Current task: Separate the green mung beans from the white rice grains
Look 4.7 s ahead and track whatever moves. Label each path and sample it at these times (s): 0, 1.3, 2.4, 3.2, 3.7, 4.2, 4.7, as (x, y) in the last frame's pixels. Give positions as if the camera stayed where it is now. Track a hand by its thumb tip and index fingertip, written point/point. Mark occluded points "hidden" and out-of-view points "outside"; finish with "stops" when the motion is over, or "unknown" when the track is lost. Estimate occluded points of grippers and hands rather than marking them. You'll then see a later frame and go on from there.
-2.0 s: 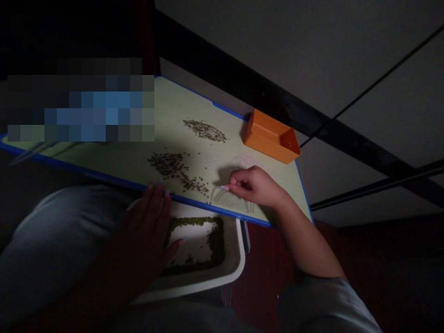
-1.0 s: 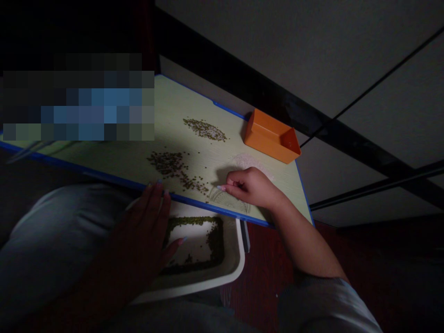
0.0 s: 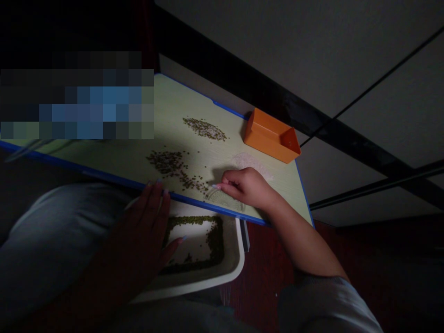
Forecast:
clear plastic scraper: (225, 196) (231, 193) (231, 186) (220, 175) (226, 189) (234, 191) (234, 193)
right hand: (216, 187)/(228, 192) (224, 183)/(235, 188) (226, 174)/(234, 180) (214, 163)/(222, 168) (216, 182)/(222, 181) (225, 187)/(231, 188) (221, 188)/(229, 188)

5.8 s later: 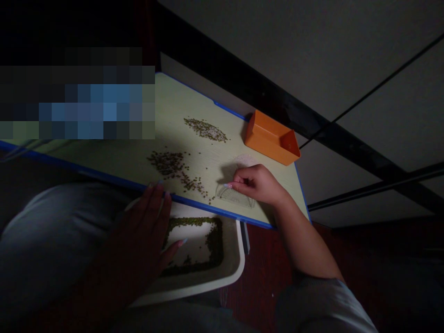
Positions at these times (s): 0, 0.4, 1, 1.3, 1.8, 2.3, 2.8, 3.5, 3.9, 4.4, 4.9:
right hand: (227, 187)/(242, 191) (232, 184)/(246, 188) (227, 193)/(240, 195) (227, 191)/(241, 194) (225, 185)/(238, 189) (225, 190)/(240, 192) (222, 191)/(236, 193) (220, 193)/(235, 196) (221, 194)/(235, 196) (224, 186)/(239, 190) (221, 192)/(237, 195)

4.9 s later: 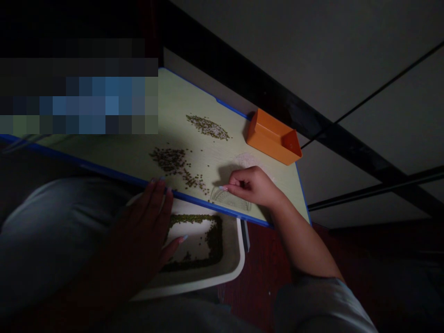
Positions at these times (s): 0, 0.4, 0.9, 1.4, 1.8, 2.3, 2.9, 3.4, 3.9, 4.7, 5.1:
clear plastic scraper: (231, 198) (229, 197) (228, 196) (231, 186) (238, 178) (227, 188) (244, 170) (229, 163) (211, 172) (237, 190) (239, 194)
right hand: (223, 190)/(238, 193) (221, 188)/(235, 193) (218, 189)/(234, 193) (226, 176)/(236, 182) (236, 165)/(243, 171) (220, 178)/(232, 184) (242, 154)/(248, 162) (224, 153)/(233, 158) (199, 165)/(208, 163) (230, 182)/(235, 180) (230, 187)/(237, 186)

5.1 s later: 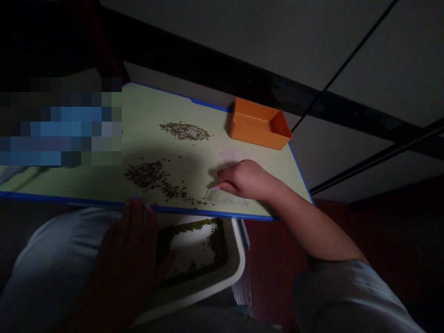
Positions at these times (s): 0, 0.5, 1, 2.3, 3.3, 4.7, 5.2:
clear plastic scraper: (226, 194) (223, 195) (221, 195) (217, 198) (212, 196) (222, 193) (226, 191)
right hand: (213, 189)/(225, 186) (210, 188)/(221, 186) (209, 188)/(220, 186) (204, 191)/(217, 188) (198, 189)/(212, 187) (210, 184)/(225, 186) (214, 180)/(227, 182)

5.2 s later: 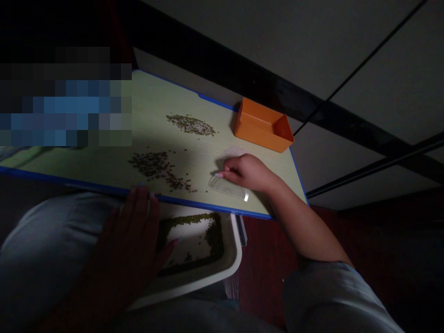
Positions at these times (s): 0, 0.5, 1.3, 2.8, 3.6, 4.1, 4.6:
clear plastic scraper: (228, 187) (229, 193) (217, 192) (218, 192) (218, 177) (210, 185) (219, 188)
right hand: (218, 175)/(230, 179) (217, 185)/(233, 185) (205, 184)/(219, 186) (207, 183)/(221, 185) (212, 164)/(222, 169) (196, 177)/(209, 176) (211, 184)/(217, 183)

